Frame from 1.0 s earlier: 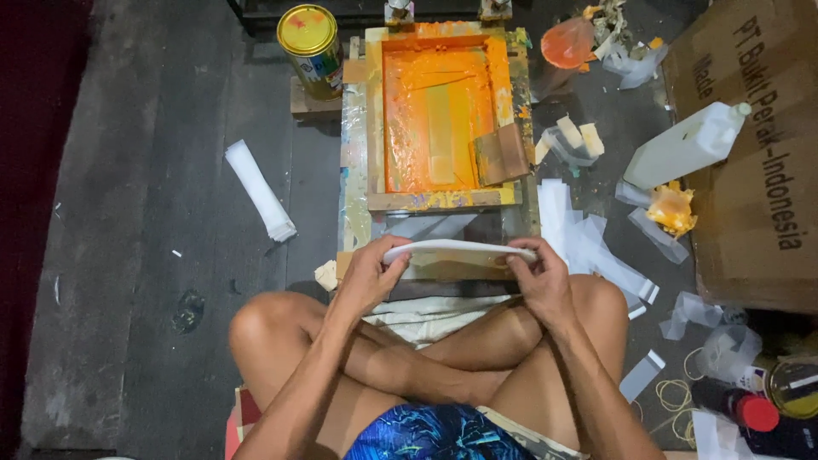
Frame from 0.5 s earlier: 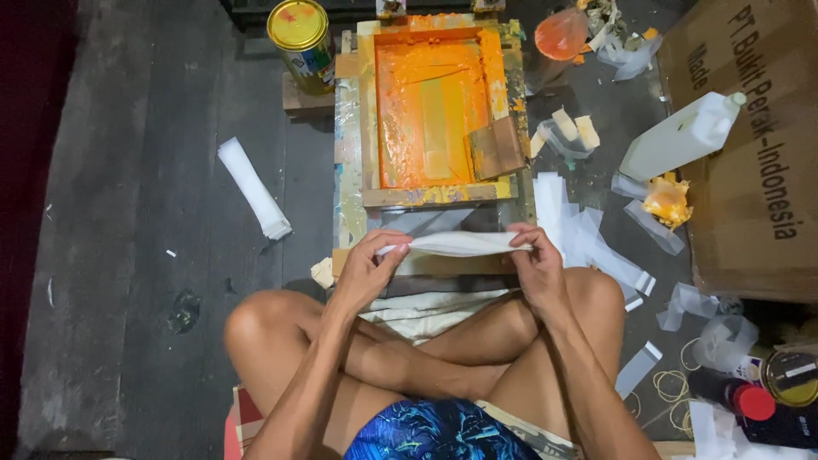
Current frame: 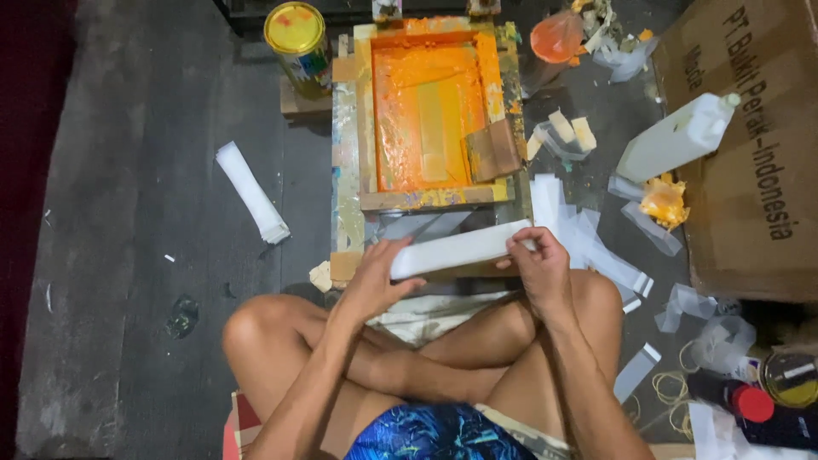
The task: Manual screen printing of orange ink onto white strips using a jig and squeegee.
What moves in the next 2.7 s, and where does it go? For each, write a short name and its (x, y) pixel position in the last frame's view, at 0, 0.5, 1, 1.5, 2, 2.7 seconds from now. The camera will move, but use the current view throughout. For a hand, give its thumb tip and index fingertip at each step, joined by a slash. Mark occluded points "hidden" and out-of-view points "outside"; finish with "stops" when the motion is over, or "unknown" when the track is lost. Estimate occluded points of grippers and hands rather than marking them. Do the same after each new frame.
stack of white strips: (461, 249) (452, 259) (466, 247) (456, 252) (450, 257) (450, 262)
left hand: (423, 286)/(413, 238) (459, 280)/(462, 236) (423, 273)/(423, 236) (410, 270)/(411, 242) (413, 280)/(416, 246) (409, 272)/(405, 231)
right hand: (513, 246)/(516, 238) (495, 240)/(504, 206) (521, 235)/(524, 214) (500, 246)/(510, 236) (484, 275)/(483, 244) (486, 271)/(491, 235)

